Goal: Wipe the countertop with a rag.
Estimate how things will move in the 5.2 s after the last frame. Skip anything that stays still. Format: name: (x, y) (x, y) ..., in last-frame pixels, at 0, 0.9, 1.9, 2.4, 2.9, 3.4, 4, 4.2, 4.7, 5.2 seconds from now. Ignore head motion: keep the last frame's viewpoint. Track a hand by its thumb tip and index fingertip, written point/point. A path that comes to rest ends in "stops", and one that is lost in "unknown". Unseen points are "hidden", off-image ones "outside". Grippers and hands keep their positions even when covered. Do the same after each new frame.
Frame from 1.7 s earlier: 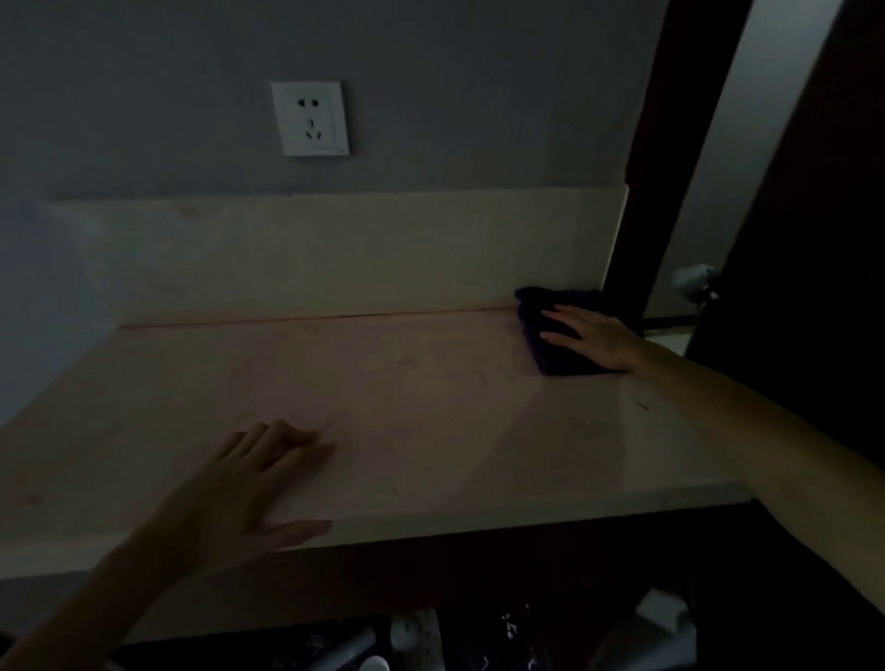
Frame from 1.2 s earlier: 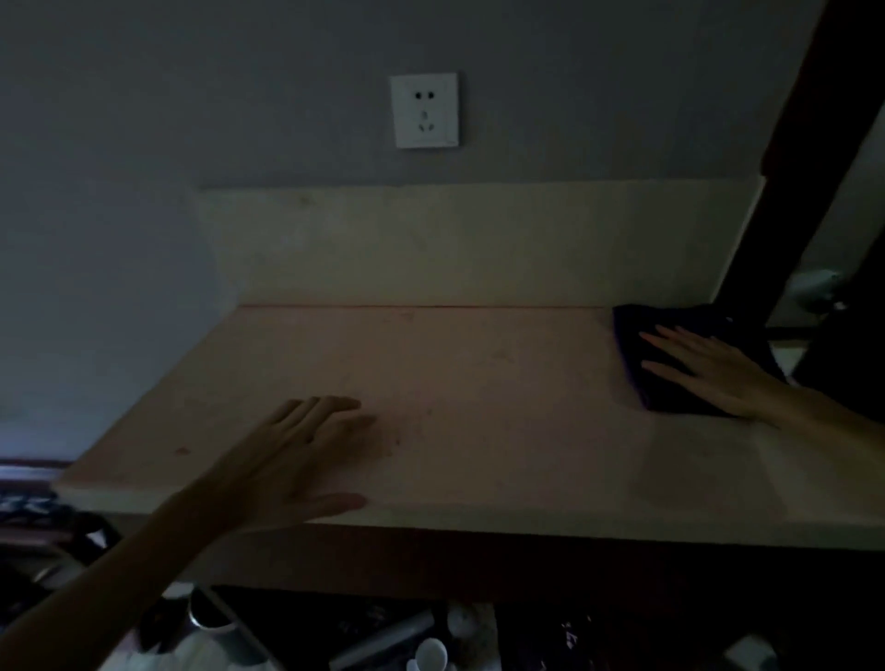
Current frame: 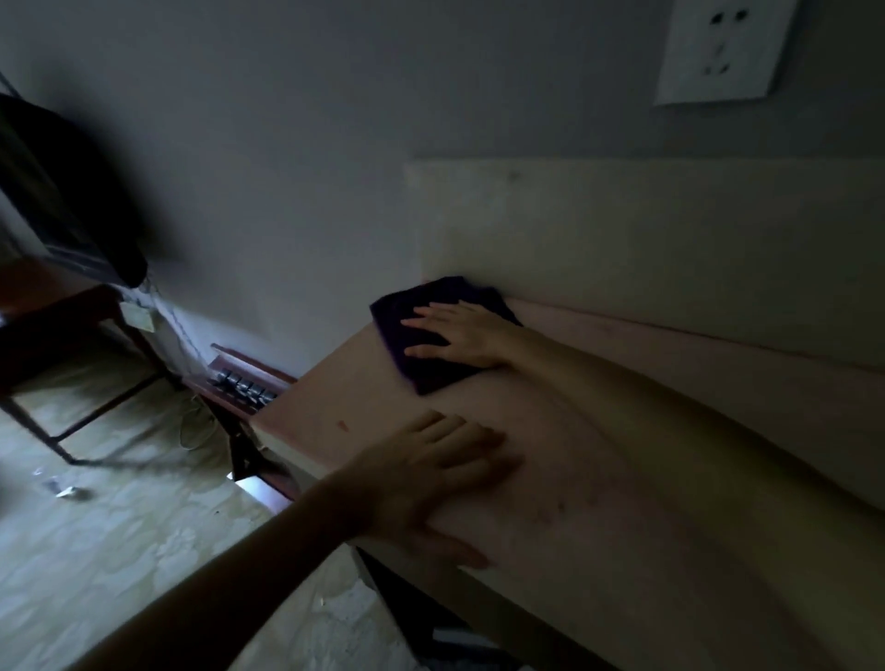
dark purple rag: (440, 332) outside (375, 338) (499, 377) outside outside (344, 396) (307, 394) (439, 454) outside
left hand: (484, 548)/(512, 448) (480, 542)/(494, 462) (353, 474)/(376, 425) (387, 507)/(402, 448) (451, 531)/(473, 448) (442, 514)/(459, 451) (166, 473)/(192, 457) (118, 453)/(160, 442) (329, 433)/(343, 422) outside/(808, 600)
right hand: (414, 352)/(408, 321) outside (323, 350)/(340, 322) (463, 393)/(468, 350) outside outside (279, 404)/(320, 361) (227, 409)/(267, 373) (397, 472)/(400, 420) outside

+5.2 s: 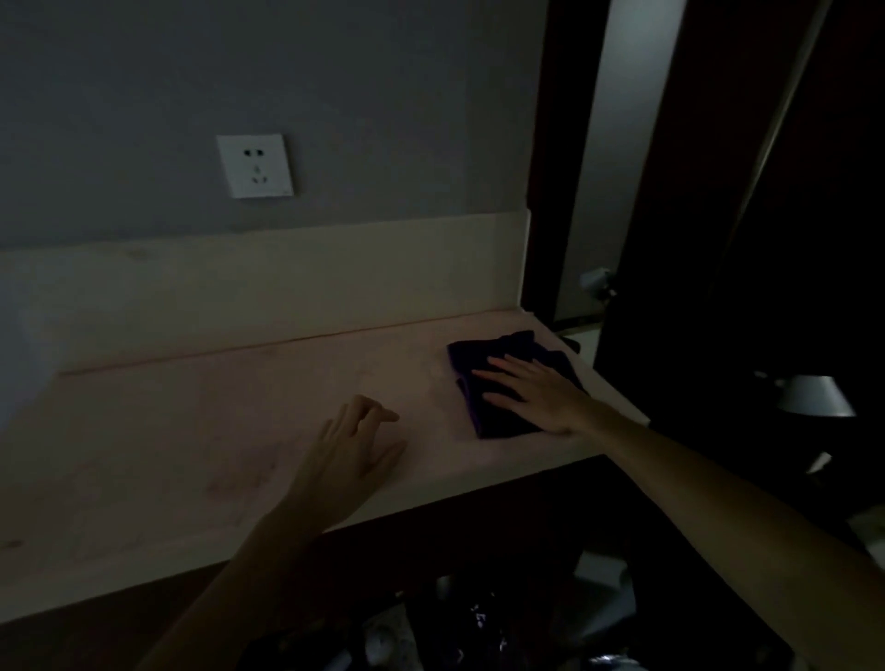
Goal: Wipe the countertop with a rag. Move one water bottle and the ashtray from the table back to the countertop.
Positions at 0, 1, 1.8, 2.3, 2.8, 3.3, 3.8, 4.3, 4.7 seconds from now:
dark purple rag: (512, 383) (550, 386) hidden hidden hidden hidden hidden hidden hidden
left hand: (405, 443)/(395, 425) (400, 448)/(398, 432) outside unknown
right hand: (490, 397)/(478, 372) (510, 403)/(495, 380) outside outside outside unknown

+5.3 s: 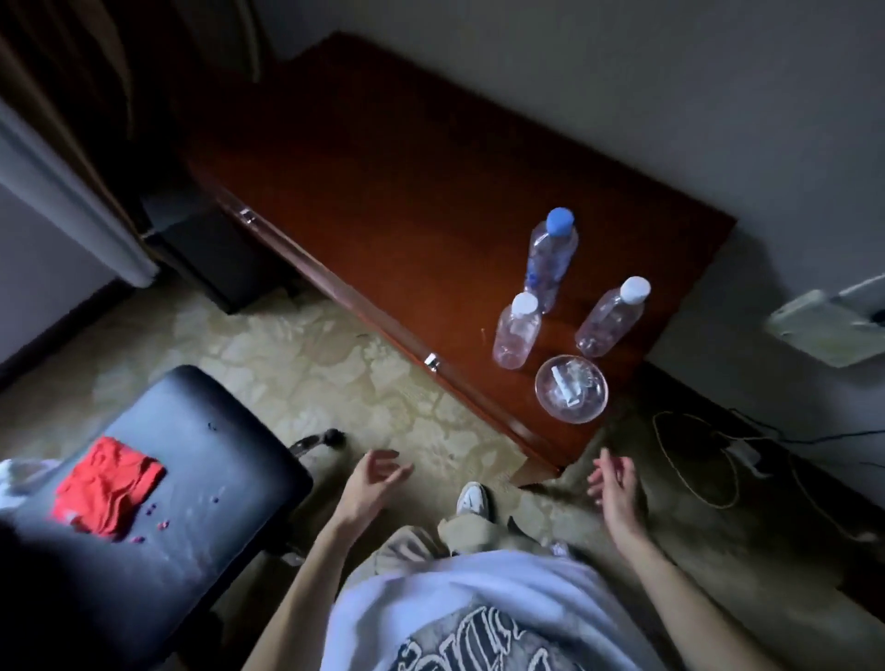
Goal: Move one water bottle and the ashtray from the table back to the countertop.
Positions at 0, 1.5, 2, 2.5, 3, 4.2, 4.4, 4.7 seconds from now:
small white-capped bottle: (517, 332) (640, 458) outside outside hidden hidden hidden hidden
clear glass ashtray: (571, 389) (662, 614) outside outside hidden hidden hidden hidden
left hand: (415, 463)/(398, 461) (632, 500)/(650, 457) outside outside unknown
right hand: (603, 454)/(597, 465) (673, 666)/(654, 651) outside outside unknown

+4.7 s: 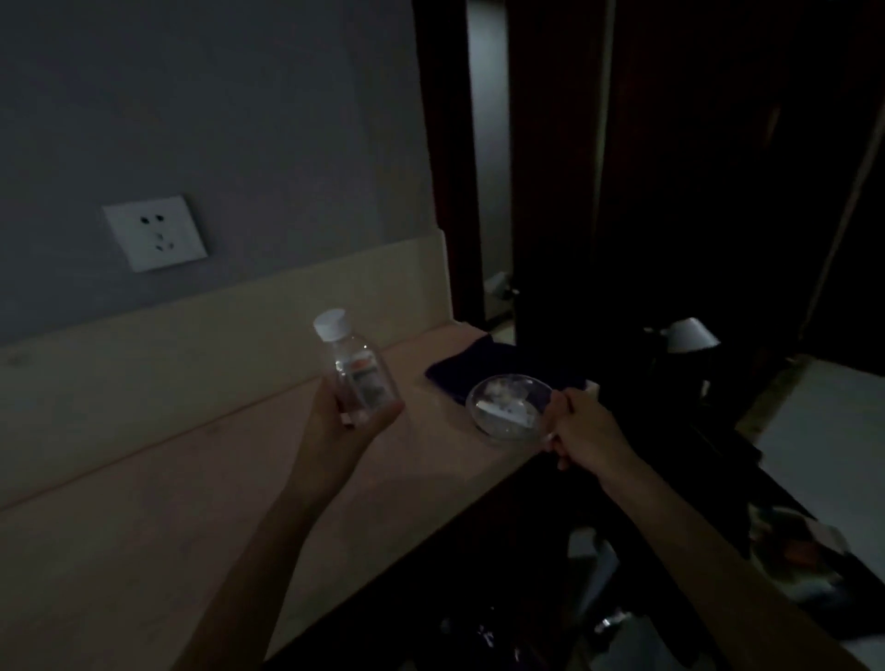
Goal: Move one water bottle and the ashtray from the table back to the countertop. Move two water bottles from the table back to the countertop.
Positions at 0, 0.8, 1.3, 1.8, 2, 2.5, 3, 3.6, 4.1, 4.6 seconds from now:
small white-capped bottle: (357, 374) (397, 295) (393, 301) (397, 301) (400, 301) hidden hidden hidden hidden hidden
clear glass ashtray: (510, 410) (449, 324) (440, 331) (447, 328) (455, 318) hidden hidden hidden hidden hidden
left hand: (395, 409)/(368, 391) (414, 327)/(407, 310) (411, 327)/(386, 321) (426, 331)/(370, 323) (405, 350)/(351, 334) outside outside unknown
right hand: (556, 401)/(547, 418) (461, 315)/(460, 328) (456, 318)/(457, 334) (474, 302)/(477, 316) (457, 307)/(457, 319) outside outside outside unknown

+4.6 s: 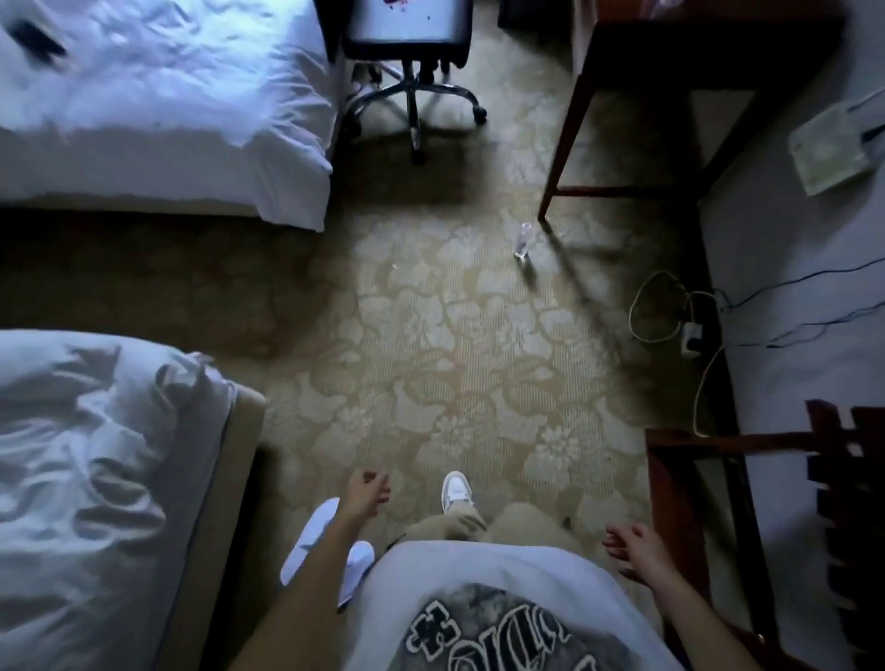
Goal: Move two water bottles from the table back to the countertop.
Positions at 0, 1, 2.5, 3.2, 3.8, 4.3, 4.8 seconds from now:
tall blue-capped bottle: hidden outside outside (564, 99) (529, 282) (520, 606) outside
small white-capped bottle: hidden outside (633, 1) (464, 117) (423, 283) (378, 541) outside
left hand: (383, 476)/(383, 486) (416, 135)/(416, 136) outside (547, 101)/(563, 108) (511, 284)/(526, 289) (493, 577)/(521, 623) outside
right hand: (613, 532)/(606, 540) (565, 140)/(562, 142) outside/(639, 8) (483, 107)/(459, 133) (446, 275)/(416, 300) (409, 540)/(366, 561) outside

